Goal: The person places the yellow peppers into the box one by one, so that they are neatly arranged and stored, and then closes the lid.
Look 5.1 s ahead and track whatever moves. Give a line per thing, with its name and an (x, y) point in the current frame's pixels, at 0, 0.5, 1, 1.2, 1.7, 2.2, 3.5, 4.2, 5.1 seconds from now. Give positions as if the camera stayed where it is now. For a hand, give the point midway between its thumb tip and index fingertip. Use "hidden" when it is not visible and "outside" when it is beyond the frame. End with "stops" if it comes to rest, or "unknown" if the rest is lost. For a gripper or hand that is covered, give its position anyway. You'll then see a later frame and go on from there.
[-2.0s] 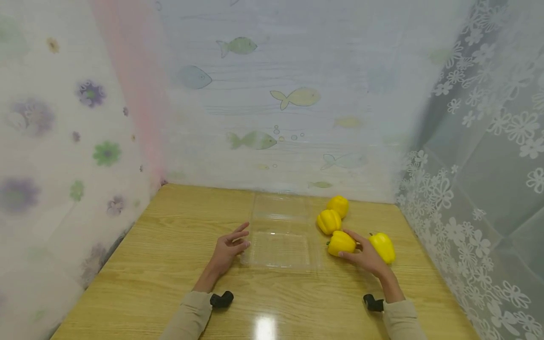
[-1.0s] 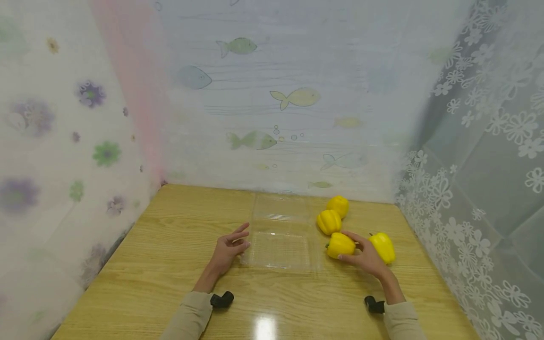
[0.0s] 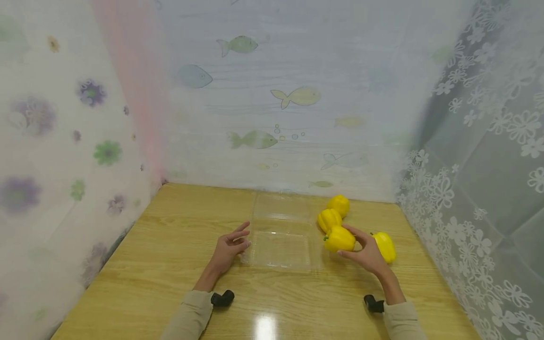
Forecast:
yellow bell pepper: (339, 240) (337, 239) (335, 237) (331, 236) (324, 238) (313, 241) (291, 240) (287, 237) (275, 236)
right hand: (337, 237) (336, 237) (334, 236) (332, 235) (324, 238) (313, 239) (290, 238) (284, 235) (274, 233)

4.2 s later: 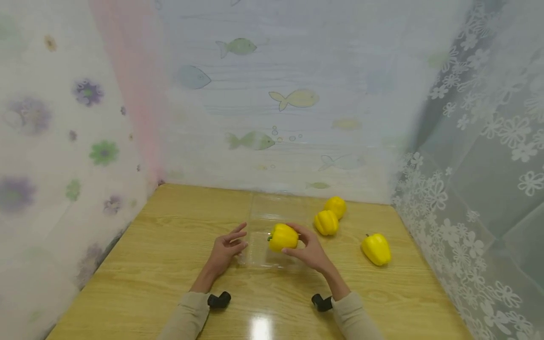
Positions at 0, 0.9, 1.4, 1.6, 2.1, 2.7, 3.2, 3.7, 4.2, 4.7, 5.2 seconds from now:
yellow bell pepper: (284, 238) (272, 237) (268, 238) (267, 237) (264, 237) stops
right hand: (282, 236) (271, 234) (266, 235) (265, 233) (262, 233) (264, 231) (266, 231) (265, 230) (265, 229) (266, 229) (269, 226)

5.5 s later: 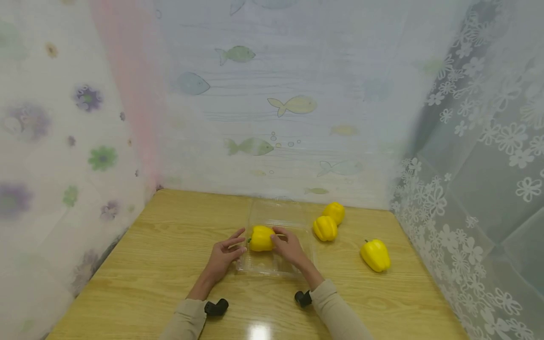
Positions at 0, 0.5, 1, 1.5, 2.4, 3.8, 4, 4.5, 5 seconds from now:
right hand: (269, 231) (273, 228) (280, 224) (302, 219) (330, 222) (327, 227) stops

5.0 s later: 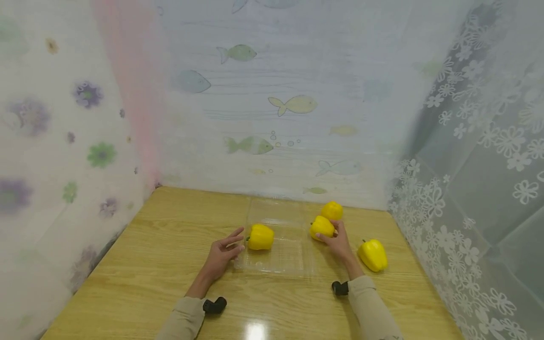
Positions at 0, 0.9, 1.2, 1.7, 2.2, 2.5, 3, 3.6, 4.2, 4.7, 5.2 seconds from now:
yellow bell pepper: (322, 229) (323, 230) (323, 230) (325, 229) (325, 228) (321, 226) (315, 228) (308, 231) (299, 234) (296, 234) (292, 237)
right hand: (322, 227) (321, 227) (321, 227) (323, 227) (323, 225) (321, 224) (315, 226) (309, 230) (299, 231) (294, 231) (289, 234)

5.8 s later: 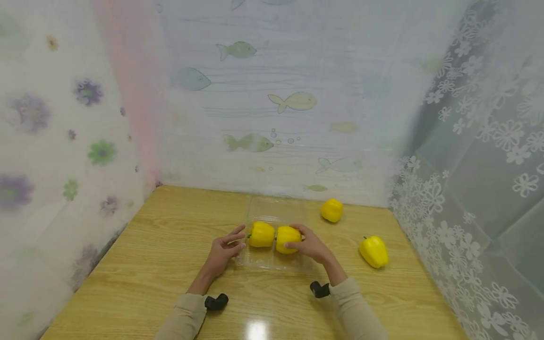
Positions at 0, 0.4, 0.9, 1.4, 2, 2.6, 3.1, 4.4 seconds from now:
right hand: (285, 234) (284, 234) (285, 231) (286, 231) (286, 231) (287, 230) (291, 229) (327, 232)

